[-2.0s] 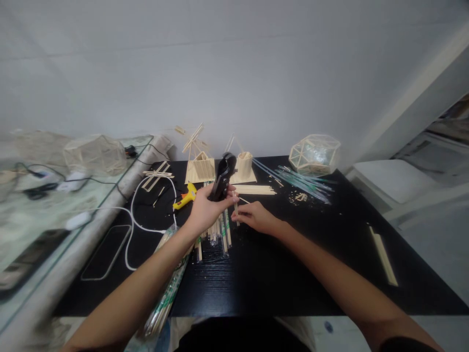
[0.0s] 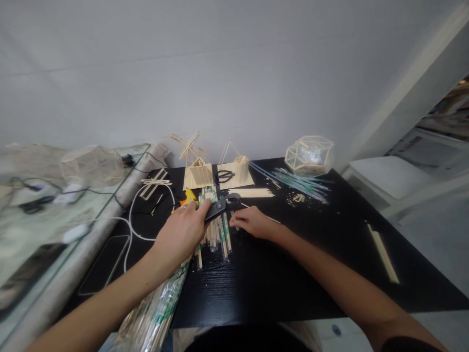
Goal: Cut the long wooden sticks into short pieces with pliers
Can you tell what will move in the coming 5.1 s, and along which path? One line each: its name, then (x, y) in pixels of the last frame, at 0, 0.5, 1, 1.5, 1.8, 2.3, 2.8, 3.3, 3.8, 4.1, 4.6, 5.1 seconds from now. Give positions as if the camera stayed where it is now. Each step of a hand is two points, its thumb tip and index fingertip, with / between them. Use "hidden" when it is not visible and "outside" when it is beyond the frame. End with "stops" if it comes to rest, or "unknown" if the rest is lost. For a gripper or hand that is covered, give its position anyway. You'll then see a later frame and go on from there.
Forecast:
black cutting pliers: (219, 207) (212, 201) (222, 210) (218, 209) (217, 209) (216, 210) (216, 213) (219, 214) (219, 216) (215, 211) (214, 204) (216, 205)
wooden stick: (235, 217) (242, 217) (251, 231) (245, 229) (244, 227) (244, 226) (246, 235) (243, 239) (249, 248) (251, 236) (277, 202) (296, 180)
wooden stick: (234, 217) (236, 216) hidden hidden hidden hidden hidden hidden hidden (247, 217) stops
left hand: (207, 217)/(206, 209) (200, 210)/(197, 206) (223, 212)/(213, 224) (219, 209)/(211, 225) (218, 208)/(209, 224) (216, 212)/(211, 219) (215, 216)/(209, 224) (219, 215)/(210, 228) (220, 215)/(210, 232) (215, 210)/(205, 227) (211, 206)/(204, 226) (212, 207)/(205, 225)
right hand: (230, 224)/(232, 227) (239, 225)/(238, 225) (244, 222)/(246, 218) (225, 207)/(228, 213) (224, 206)/(227, 213) (224, 209)/(225, 216) (223, 212)/(226, 220) (227, 220)/(227, 204) (229, 221)/(224, 208) (234, 216)/(228, 198) (269, 179)/(271, 165) (297, 165)/(310, 154)

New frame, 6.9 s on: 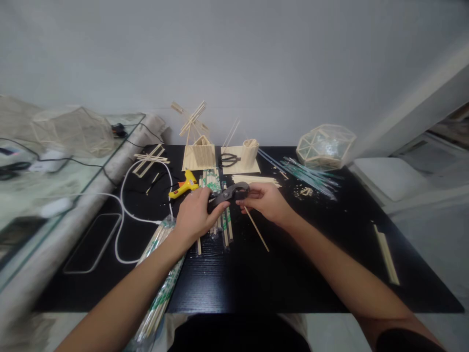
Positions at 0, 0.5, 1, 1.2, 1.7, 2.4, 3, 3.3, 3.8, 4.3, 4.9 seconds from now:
black cutting pliers: (228, 195) (215, 182) (213, 180) (214, 180) (216, 182) (213, 180) (211, 179) (201, 179) (194, 176) (181, 175) (203, 183)
wooden stick: (255, 226) (265, 216) (258, 207) (259, 202) (251, 203) (263, 206) stops
wooden stick: (264, 202) (264, 202) (264, 202) (264, 202) (250, 202) (259, 205) stops
clear and green chopstick wrapper: (229, 222) (229, 222) (229, 222) (229, 222) (229, 222) (231, 213) (237, 209) (242, 197) (227, 199) (216, 196) (226, 201)
left hand: (225, 202)/(213, 198) (211, 188)/(207, 205) (209, 186)/(205, 204) (209, 186)/(205, 204) (211, 188)/(204, 204) (208, 186)/(206, 203) (207, 186)/(206, 202) (211, 189)/(205, 194) (209, 187)/(205, 190) (205, 183)/(197, 191) (221, 195)/(215, 202)
right hand: (235, 204)/(237, 196) (244, 189)/(244, 182) (244, 197)/(242, 194) (246, 204)/(249, 192) (251, 204)/(247, 202) (230, 224)/(231, 223) (244, 218)/(242, 216) (252, 202)/(248, 204) (241, 204)/(234, 207) (224, 217)/(234, 225) (230, 209)/(231, 218)

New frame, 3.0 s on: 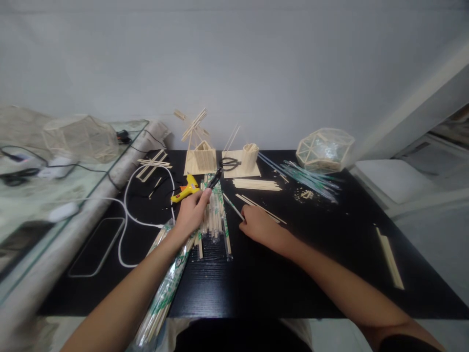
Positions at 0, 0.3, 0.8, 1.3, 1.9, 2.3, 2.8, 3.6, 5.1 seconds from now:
black cutting pliers: (213, 183) (203, 183) (196, 180) (183, 179) (205, 187) (194, 180) (173, 179) (205, 185) (218, 194)
clear and green chopstick wrapper: (237, 212) (242, 201) (227, 203) (217, 200) (227, 204) (230, 198) (266, 186) hidden hidden
wooden stick: hidden hidden hidden hidden hidden hidden (226, 185) (242, 218) (249, 212)
wooden stick: hidden hidden hidden hidden hidden hidden (226, 187) (242, 220) (250, 210)
left hand: (209, 190)/(207, 205) (212, 193)/(207, 197) (210, 190)/(206, 194) (206, 187)/(199, 194) (222, 198)/(216, 206) (212, 190)/(209, 197) (196, 182)/(191, 188) (217, 196)/(212, 203) (215, 201)/(214, 199)
right hand: (245, 221)/(243, 220) (253, 206)/(248, 207) (241, 208)/(235, 211) (225, 221)/(235, 228) (231, 213)/(232, 221) (241, 208)/(241, 215) (283, 187)/(282, 194) (251, 199)/(250, 197) (240, 207)/(235, 202)

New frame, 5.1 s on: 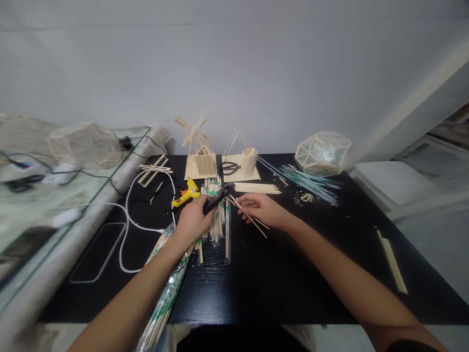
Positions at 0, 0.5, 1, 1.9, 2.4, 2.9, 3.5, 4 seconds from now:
black cutting pliers: (218, 198) (224, 202) (227, 204) stops
left hand: (215, 205)/(214, 204) (219, 210)/(216, 212) (222, 212)/(219, 212) (228, 211)/(221, 210) (229, 212)/(220, 213) (218, 214)/(215, 215) stops
right hand: (240, 211)/(234, 206) (235, 205)/(237, 201) stops

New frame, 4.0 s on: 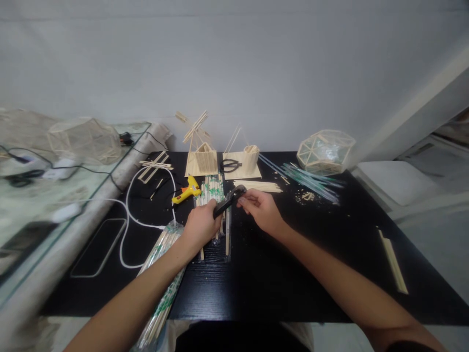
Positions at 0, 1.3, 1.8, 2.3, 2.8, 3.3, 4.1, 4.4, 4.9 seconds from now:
wooden stick: (254, 208) (254, 211) (255, 212) (258, 220) (258, 226) (260, 229) (252, 204) (274, 179) (336, 171)
left hand: (218, 211)/(215, 212) (226, 207)/(220, 212) (228, 206)/(218, 217) (228, 206)/(216, 218) (230, 208)/(216, 221) stops
right hand: (237, 199)/(239, 201) (236, 199)/(239, 207) (236, 198)/(239, 206) (237, 202)/(240, 189) (241, 206)/(237, 202) (241, 204)/(237, 202) (241, 203)/(241, 203) (269, 176)/(269, 177) (332, 154)/(331, 156)

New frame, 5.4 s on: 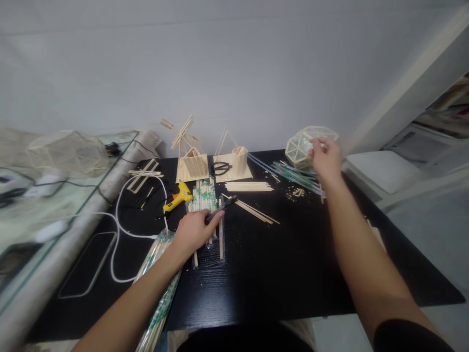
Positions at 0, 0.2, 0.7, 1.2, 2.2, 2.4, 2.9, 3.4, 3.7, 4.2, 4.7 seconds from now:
black cutting pliers: (220, 209) (218, 207) (209, 199) (179, 188) (189, 190) (201, 193) (223, 180) (222, 177) (221, 179) (221, 180) (224, 188)
wooden stick: (321, 176) (303, 177) (241, 186) (223, 190) (225, 209) (223, 209) (233, 208) stops
wooden stick: (245, 209) (245, 209) (245, 209) (245, 209) (245, 209) (234, 202) (234, 209) stops
left hand: (222, 212)/(208, 226) (220, 210)/(208, 225) (214, 204)/(216, 216) (197, 195)/(195, 200) (202, 201)/(199, 204) (209, 203)/(206, 207) (226, 191)/(224, 192) (229, 190)/(226, 190) (232, 193)/(228, 193) (233, 193)/(229, 195) (233, 199)/(230, 202)
right hand: (313, 139)/(308, 142) (300, 137)/(298, 139) (257, 159)/(265, 165) (254, 200)/(255, 197) (241, 201)/(239, 202) (230, 213)/(227, 213) (230, 207)/(227, 207) (227, 211)/(230, 213) (229, 215)/(228, 217) (230, 215)/(228, 218) (231, 220)/(230, 223)

